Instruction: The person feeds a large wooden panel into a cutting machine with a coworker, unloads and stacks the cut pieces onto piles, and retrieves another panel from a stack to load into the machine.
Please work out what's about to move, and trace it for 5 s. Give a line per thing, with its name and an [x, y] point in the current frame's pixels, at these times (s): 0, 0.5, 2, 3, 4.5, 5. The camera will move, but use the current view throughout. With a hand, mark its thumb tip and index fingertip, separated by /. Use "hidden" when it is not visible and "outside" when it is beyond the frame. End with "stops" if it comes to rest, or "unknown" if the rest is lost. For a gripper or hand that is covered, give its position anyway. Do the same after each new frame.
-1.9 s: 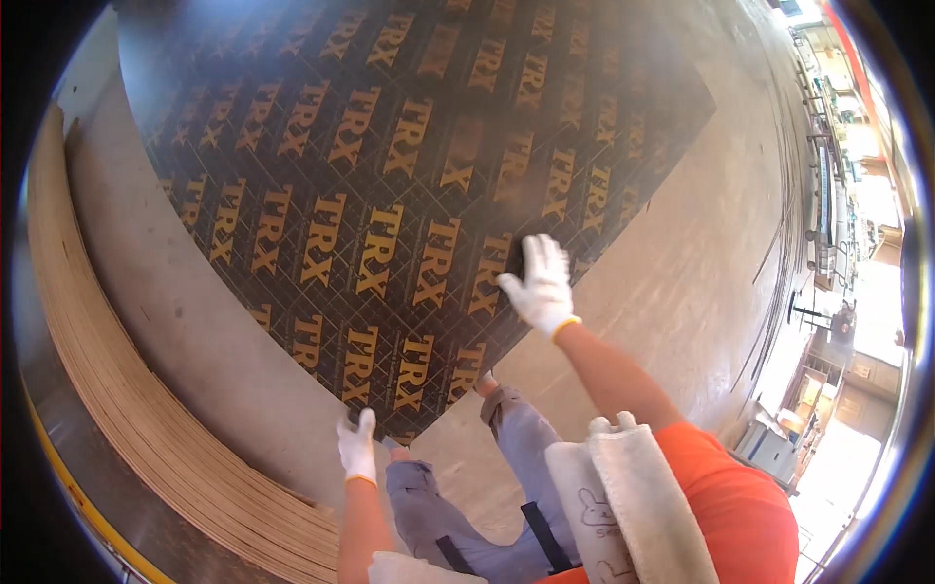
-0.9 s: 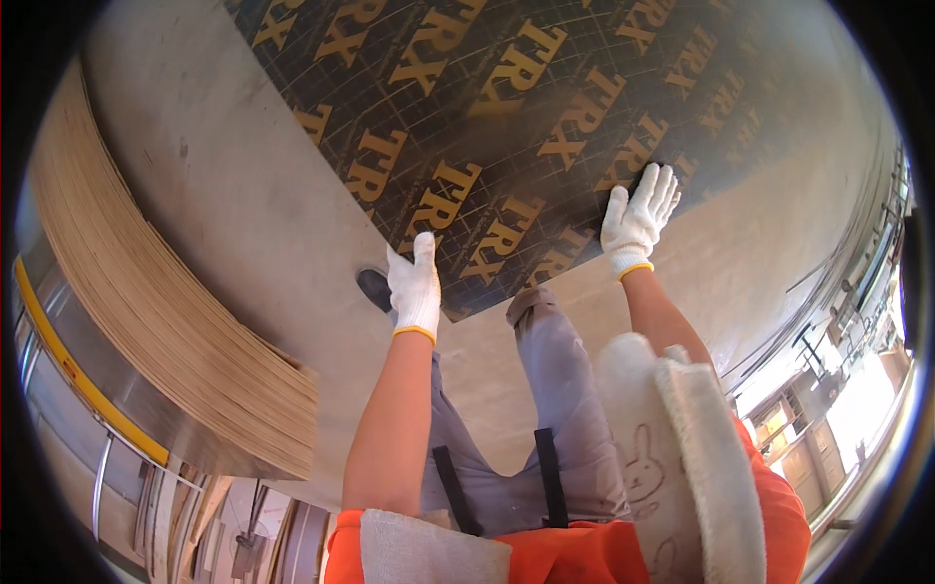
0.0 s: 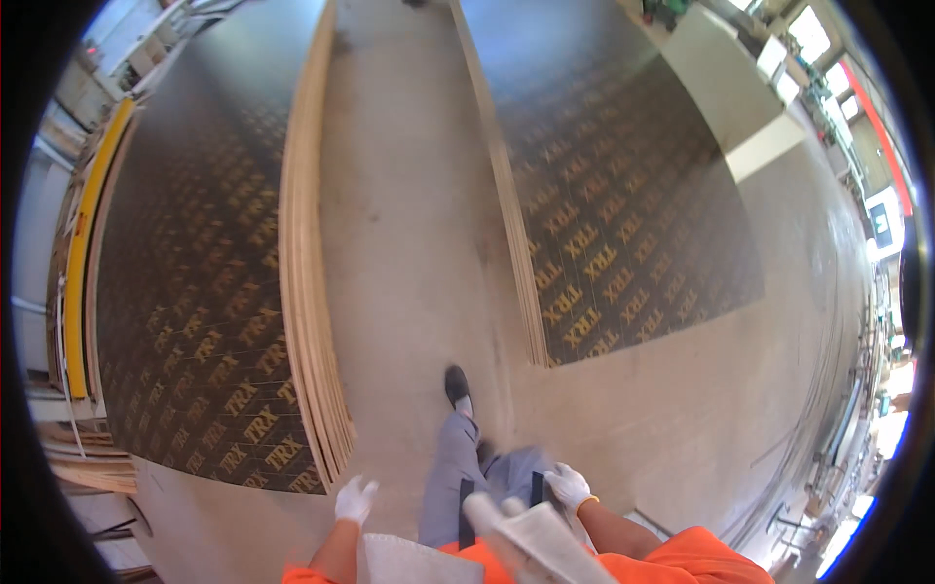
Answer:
dark TRX-printed plywood panel: [205, 219] [205, 219] [114, 331] [131, 262] [134, 301] [134, 301]
left hand: [377, 486]/[360, 478] outside/[354, 580] [95, 401]/[89, 395] [95, 385]/[97, 391] [97, 345]/[100, 349] [94, 332]/[97, 335]
right hand: [546, 472]/[557, 463] [510, 497]/[507, 489] [182, 460]/[184, 457] [180, 458]/[184, 453] [157, 450]/[173, 458] [137, 446]/[145, 445]

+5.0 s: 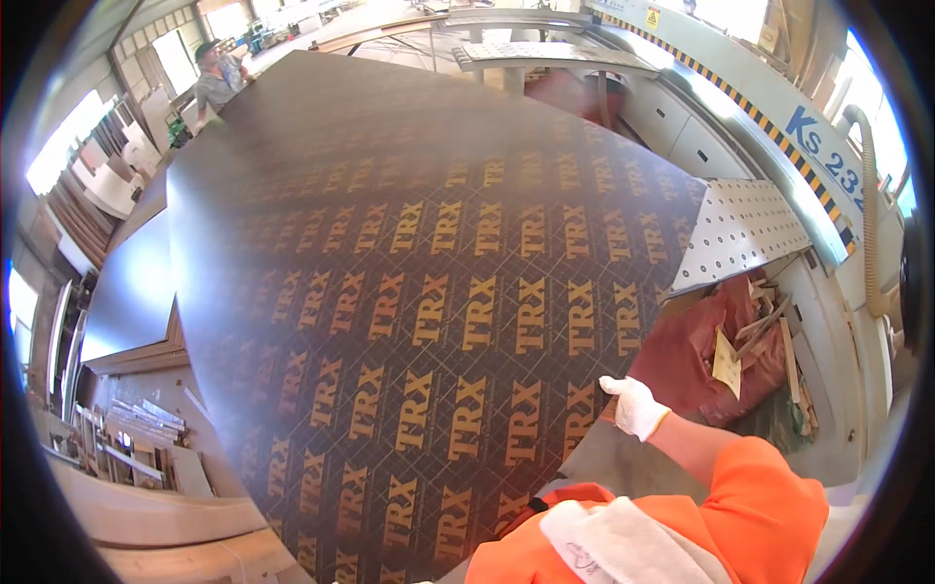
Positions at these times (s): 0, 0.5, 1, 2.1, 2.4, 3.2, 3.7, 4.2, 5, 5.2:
dark TRX-printed plywood panel: [402, 204] [326, 252] [295, 189] [348, 110] [362, 104] [422, 84] [449, 104] [412, 126] [408, 152] [406, 150]
left hand: [335, 583]/outside [326, 574]/outside [342, 555]/[346, 554] [229, 362]/[230, 370] [254, 248]/[258, 247] [356, 155]/[366, 139] [315, 199]/[326, 185] [350, 206]/[366, 189] [351, 215]/[350, 233] [354, 214]/[352, 231]
right hand: [604, 379]/[596, 380] [483, 503]/[489, 477] [468, 486]/[487, 445] [319, 263]/[346, 240] [322, 244]/[348, 224] [362, 203]/[385, 195] [327, 346]/[349, 359] [375, 350]/[405, 351] [389, 344]/[418, 338] [389, 344]/[417, 334]

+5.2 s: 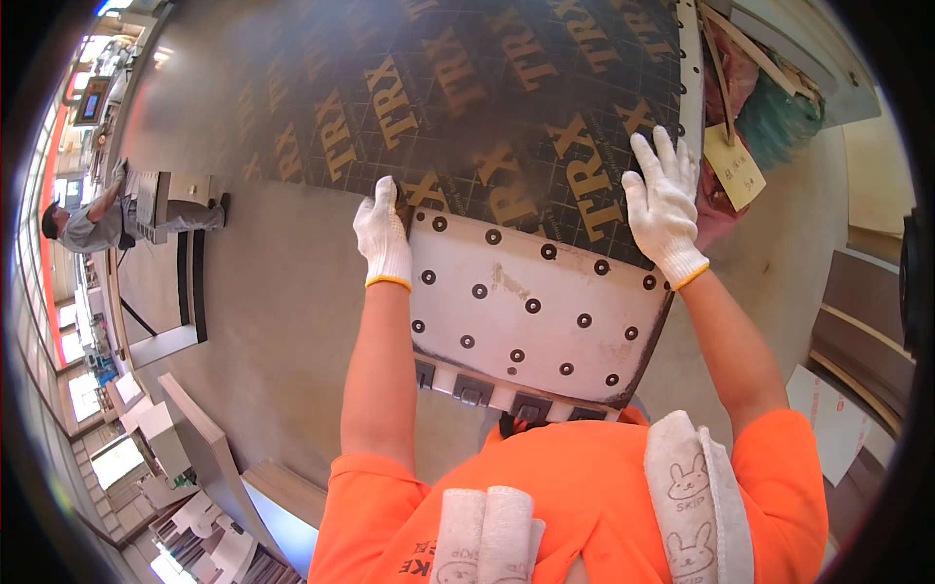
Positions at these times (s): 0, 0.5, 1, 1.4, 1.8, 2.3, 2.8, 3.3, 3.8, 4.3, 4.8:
dark TRX-printed plywood panel: [358, 41] [347, 47] [350, 46] [348, 49] [350, 51] [346, 57] [347, 59] [349, 59] [362, 25] outside outside
left hand: [381, 175]/[393, 194] [392, 172]/[398, 201] [390, 170]/[400, 203] [393, 172]/[400, 195] [393, 169]/[401, 199] [394, 169]/[402, 196] [394, 170]/[400, 195] [395, 169]/[396, 190] [415, 194]/[408, 207] [409, 269]/[408, 279] [434, 273]/[418, 262]

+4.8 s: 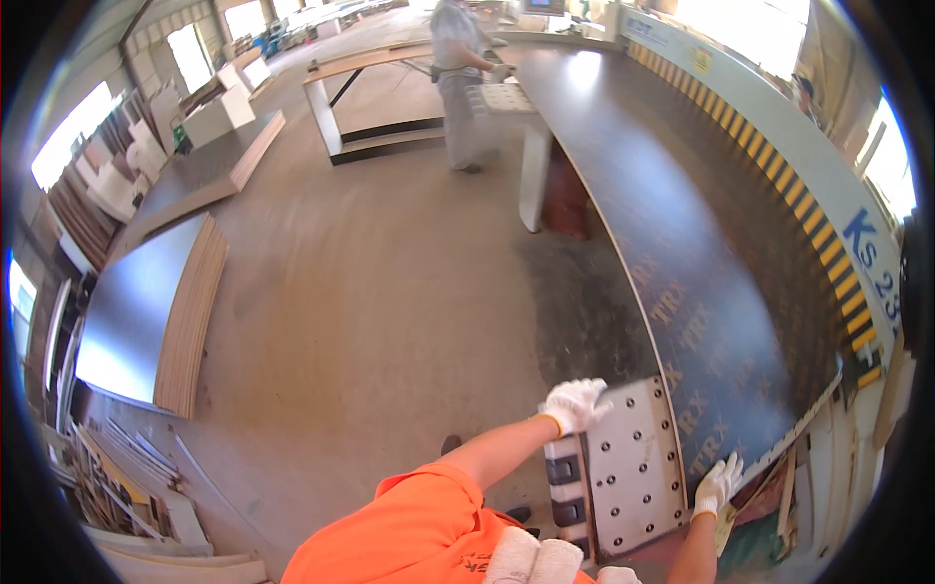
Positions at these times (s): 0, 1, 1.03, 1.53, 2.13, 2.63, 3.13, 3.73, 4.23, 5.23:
left hand: [607, 405]/[598, 389] [414, 364]/[410, 369] [418, 359]/[414, 365] [448, 279]/[442, 290] [568, 156]/[567, 142] [591, 159]/[588, 148] [535, 199]/[533, 193] [433, 271]/[433, 285] [393, 258]/[393, 270] [408, 254]/[407, 266]
right hand: [723, 465]/[736, 456] [608, 243]/[624, 214] [604, 232]/[618, 203] [591, 218]/[600, 192] [583, 208]/[590, 186] [583, 207]/[591, 188] [584, 207]/[593, 188] [588, 173]/[598, 166] [580, 171]/[595, 165] [579, 175]/[596, 166]

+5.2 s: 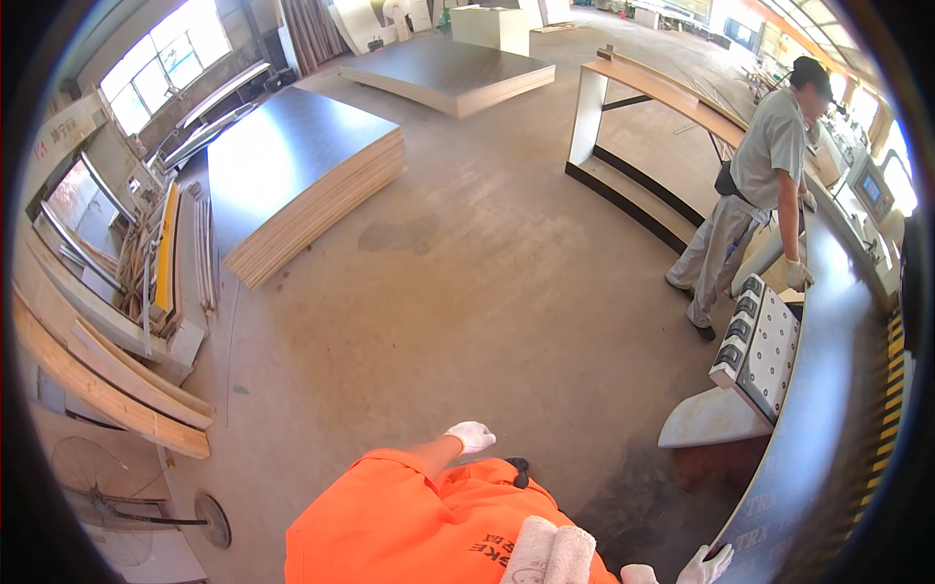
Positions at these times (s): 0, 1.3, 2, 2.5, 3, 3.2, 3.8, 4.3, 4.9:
dark TRX-printed plywood panel: [830, 401] [830, 401] [830, 401] [830, 401] [794, 567] [797, 565] [816, 546] [843, 491] hidden
left hand: [494, 440]/[487, 438] [543, 455]/[539, 446] [583, 524]/[572, 521] [700, 537]/[701, 535] [743, 517]/[762, 501] [742, 517]/[760, 503] [734, 525]/[751, 516] [720, 551]/[741, 537] [754, 536]/[772, 528]
right hand: [707, 545]/[730, 545] [697, 558]/[722, 555] outside outside outside outside outside outside outside

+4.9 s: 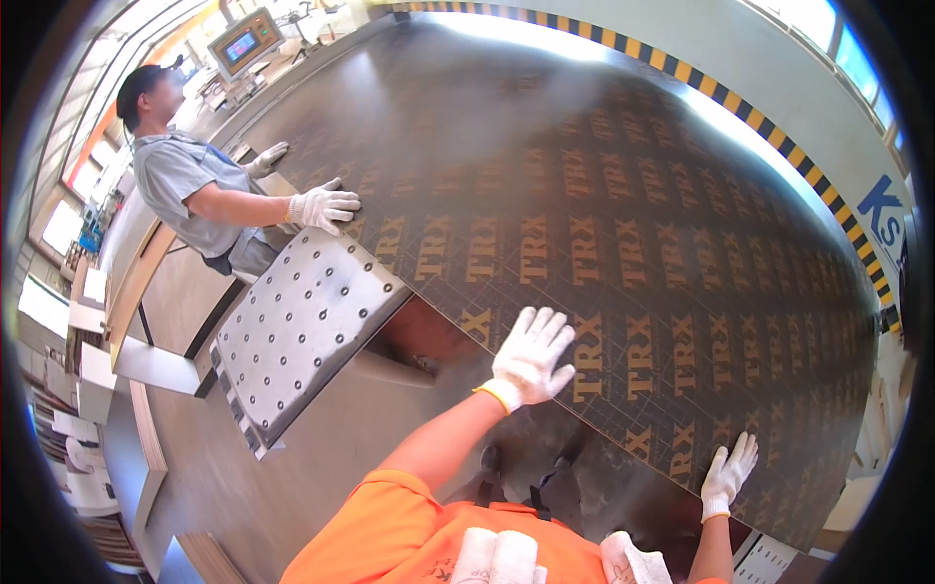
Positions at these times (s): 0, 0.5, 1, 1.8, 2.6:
dark TRX-printed plywood panel: [577, 182] [654, 151] [675, 173] [640, 123] [657, 58]
left hand: [570, 369]/[569, 329] [558, 306]/[563, 267] [506, 277]/[497, 239] [433, 294]/[424, 257] [443, 273]/[433, 246]
right hand: [726, 452]/[747, 435] [703, 445]/[729, 416] [699, 394]/[722, 369] [729, 337]/[743, 321] [662, 178]/[682, 160]

